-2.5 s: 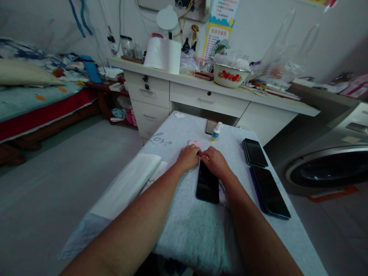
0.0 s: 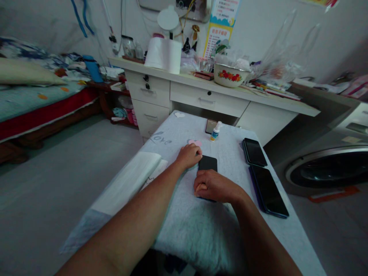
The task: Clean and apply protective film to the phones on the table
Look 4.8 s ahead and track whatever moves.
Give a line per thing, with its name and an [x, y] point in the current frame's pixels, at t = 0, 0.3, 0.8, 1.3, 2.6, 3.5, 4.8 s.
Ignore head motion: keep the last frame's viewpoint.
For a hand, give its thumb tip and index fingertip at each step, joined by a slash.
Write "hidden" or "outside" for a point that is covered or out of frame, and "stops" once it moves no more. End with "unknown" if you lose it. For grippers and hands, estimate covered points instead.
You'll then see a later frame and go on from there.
small cleaning wipe: [199, 189] [200, 187] [202, 180] [203, 169] [204, 156] [207, 155] [220, 158]
right hand: [200, 190]/[198, 197] [200, 189]/[198, 194] [201, 181]/[199, 185] [201, 171]/[200, 172] [203, 156]/[201, 156] [207, 153]/[206, 155] [219, 158]/[217, 160]

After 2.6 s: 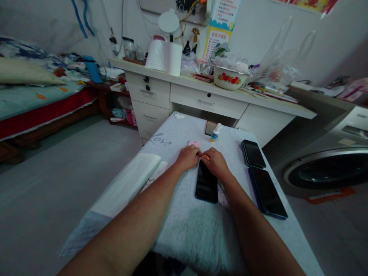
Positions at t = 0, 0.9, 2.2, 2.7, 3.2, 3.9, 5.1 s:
small cleaning wipe: [204, 157] [207, 156] [219, 159] [213, 158] [205, 157] [216, 158] [219, 162]
right hand: [203, 157]/[201, 158] [207, 155]/[206, 157] [218, 160]/[217, 161] [212, 159]/[211, 160] [205, 156]/[203, 158] [215, 158]/[214, 160] [218, 163]/[217, 164]

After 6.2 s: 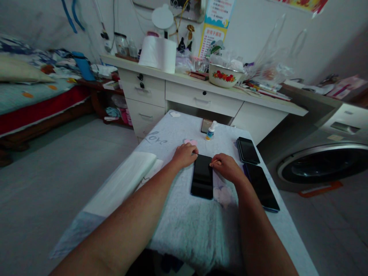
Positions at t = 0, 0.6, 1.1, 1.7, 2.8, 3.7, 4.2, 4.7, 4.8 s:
small cleaning wipe: [213, 163] [211, 156] [203, 155] [207, 155] [205, 155] [199, 156] stops
right hand: [212, 165]/[212, 165] [209, 156]/[209, 158] [203, 154]/[202, 155] [207, 155]/[206, 157] [204, 155]/[203, 156] [198, 156]/[196, 157] [198, 154]/[197, 155] [199, 155]/[198, 156] [201, 154]/[199, 157]

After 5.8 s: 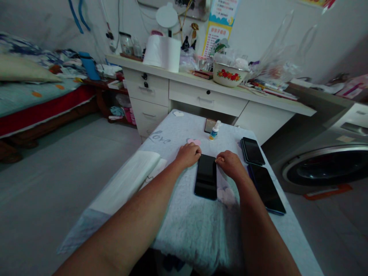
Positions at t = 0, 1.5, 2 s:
small cleaning wipe: [219, 159] [211, 156] [206, 154]
right hand: [218, 159]/[217, 161] [210, 155]/[209, 157] [206, 153]/[204, 155]

